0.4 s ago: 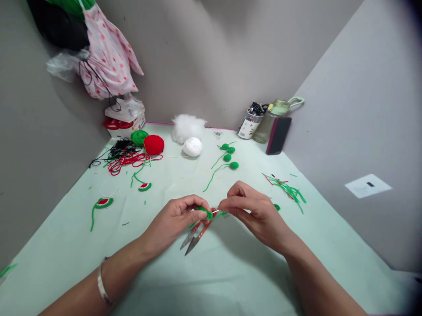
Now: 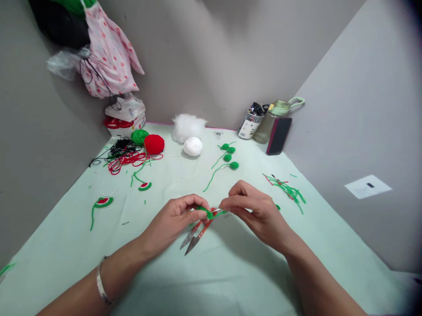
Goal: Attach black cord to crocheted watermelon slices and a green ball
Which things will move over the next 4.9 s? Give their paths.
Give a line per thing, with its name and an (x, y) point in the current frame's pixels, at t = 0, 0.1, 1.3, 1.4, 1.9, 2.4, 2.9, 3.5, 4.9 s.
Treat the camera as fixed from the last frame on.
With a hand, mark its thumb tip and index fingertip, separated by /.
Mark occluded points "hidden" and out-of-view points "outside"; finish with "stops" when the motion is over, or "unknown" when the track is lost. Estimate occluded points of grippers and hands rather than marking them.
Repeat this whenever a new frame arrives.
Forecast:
metal yarn needle: (217, 212) (217, 212) (212, 207) (213, 205) (221, 197) (229, 188) (218, 206) (217, 207) hidden
right hand: (231, 205)/(220, 209) (231, 206)/(221, 210) (217, 206)/(211, 206) (216, 211)/(206, 208) (216, 219)/(209, 220) (234, 194)/(233, 198) (227, 203)/(222, 208) (232, 200)/(223, 206) (217, 214)/(206, 216)

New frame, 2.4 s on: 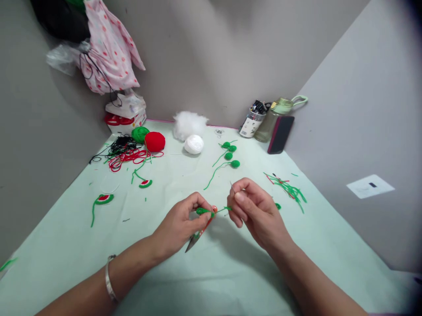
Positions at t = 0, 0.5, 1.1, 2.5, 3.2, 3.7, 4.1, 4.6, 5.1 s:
metal yarn needle: (231, 186) (220, 205) (219, 205) hidden (236, 191) (219, 206) stops
right hand: (236, 193)/(235, 197) (229, 201)/(224, 206) (233, 199)/(225, 204) (219, 212)/(207, 214) (240, 197)/(237, 205) (234, 200)/(225, 205) (234, 202)/(224, 206) (232, 203)/(223, 209) (223, 205)/(216, 206)

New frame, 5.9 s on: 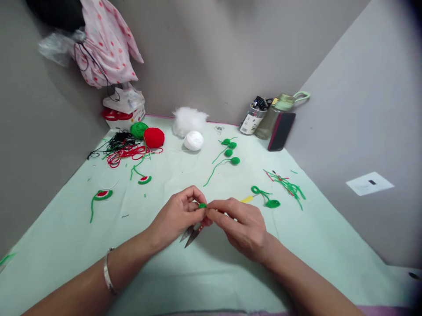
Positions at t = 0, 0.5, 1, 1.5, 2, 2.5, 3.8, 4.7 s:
metal yarn needle: hidden hidden hidden hidden (221, 188) (215, 203) (215, 203) hidden
right hand: (219, 215)/(207, 217) (221, 220)/(206, 219) (215, 229)/(200, 230) (227, 193)/(224, 197) (230, 194)/(223, 195) (226, 202)/(217, 204) (220, 202)/(215, 202) (221, 206)/(210, 211)

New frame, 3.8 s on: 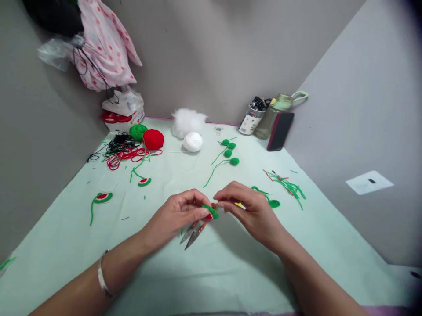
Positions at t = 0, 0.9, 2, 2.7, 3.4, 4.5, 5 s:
crocheted watermelon slice: (210, 211) (207, 213) (205, 213) (206, 211) (206, 208) (207, 201) (208, 201)
metal yarn needle: (215, 204) hidden hidden (211, 203) (223, 188) (214, 204) (215, 203)
left hand: (210, 210)/(209, 210) (209, 212)/(202, 209) (210, 209)/(205, 208) (207, 206)/(203, 207) (208, 206)/(205, 204) (204, 198)/(203, 199) (204, 199)/(204, 199)
right hand: (220, 203)/(215, 203) (221, 206)/(210, 212) (221, 210)/(208, 215) (213, 204)/(213, 207) (222, 196)/(222, 200) (226, 205)/(213, 206) (228, 205)/(215, 205)

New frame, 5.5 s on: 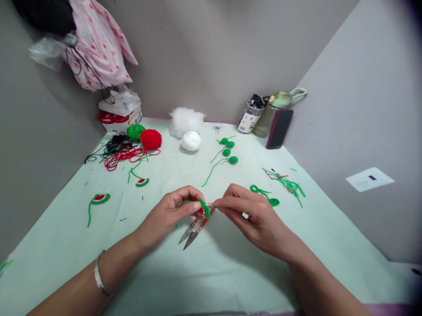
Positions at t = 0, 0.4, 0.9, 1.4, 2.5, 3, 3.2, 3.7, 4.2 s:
crocheted watermelon slice: (204, 209) (206, 211) (206, 218) (206, 216) (203, 205) (203, 203) (203, 204) (203, 212) (208, 214)
metal yarn needle: (210, 206) (210, 205) hidden hidden (213, 190) (209, 205) (210, 205) (209, 207) hidden
left hand: (202, 202)/(203, 206) (204, 205)/(205, 209) (206, 207)/(204, 211) (206, 209)/(204, 213) (201, 200)/(201, 200) (201, 199)/(202, 200) (201, 200)/(202, 201) (204, 205)/(204, 209) (208, 209)/(205, 210)
right hand: (226, 207)/(212, 208) (216, 203)/(211, 205) (215, 211)/(204, 212) (219, 207)/(207, 212) (218, 201)/(213, 199) (220, 207)/(208, 207) (219, 207)/(207, 208) (218, 209)/(207, 213) (214, 206)/(208, 208)

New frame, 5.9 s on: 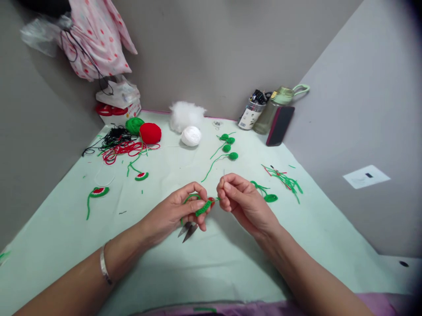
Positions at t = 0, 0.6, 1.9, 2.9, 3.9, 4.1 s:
crocheted watermelon slice: (203, 207) (201, 195) (198, 193) (196, 191) (198, 194) (199, 195)
metal yarn needle: (224, 176) (217, 182) (217, 192) (217, 192) (209, 198) (210, 199)
left hand: (205, 199)/(203, 202) (206, 197)/(206, 196) (203, 196)/(202, 195) (202, 194)/(201, 192) (202, 195)/(203, 196) (202, 196)/(203, 199)
right hand: (223, 183)/(223, 188) (221, 188)/(218, 189) (218, 191)/(220, 192) (220, 187)/(220, 188) (222, 199)/(209, 197) (223, 201)/(208, 197)

